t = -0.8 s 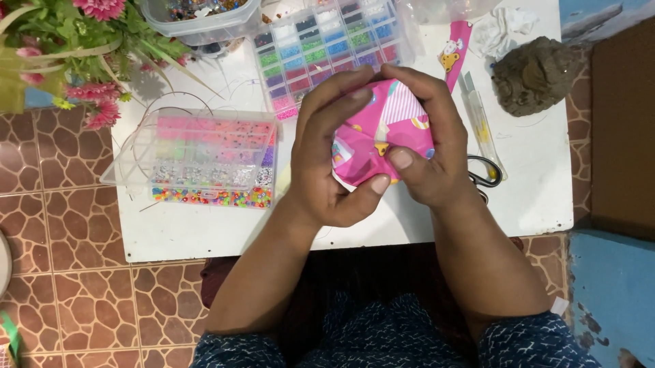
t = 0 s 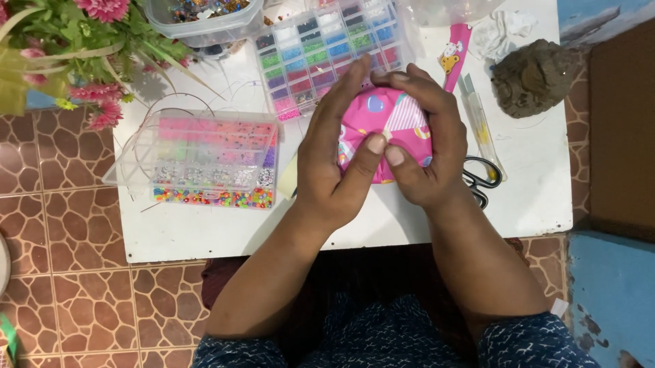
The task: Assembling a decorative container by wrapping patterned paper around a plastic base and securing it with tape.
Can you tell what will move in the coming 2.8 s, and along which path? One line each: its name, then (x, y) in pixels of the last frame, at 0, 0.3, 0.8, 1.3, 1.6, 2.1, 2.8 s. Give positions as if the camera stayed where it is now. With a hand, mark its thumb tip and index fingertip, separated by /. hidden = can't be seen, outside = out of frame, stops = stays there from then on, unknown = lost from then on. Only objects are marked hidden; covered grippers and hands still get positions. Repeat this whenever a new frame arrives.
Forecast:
container wrapped in pink patterned paper: (385, 134) (386, 134) (396, 139) (395, 137) (396, 132) (405, 127) (410, 125)
left hand: (379, 134)/(357, 70) (375, 137)/(368, 80) (343, 135)/(353, 80) (384, 141)/(358, 75) (383, 135)/(341, 68) (361, 134)/(366, 88) (388, 156)/(405, 106)
right hand: (389, 144)/(397, 84) (386, 141)/(396, 81) (398, 141)/(414, 78) (396, 138)/(395, 105) (386, 143)/(388, 115) (395, 135)/(407, 106) (405, 119)/(409, 91)

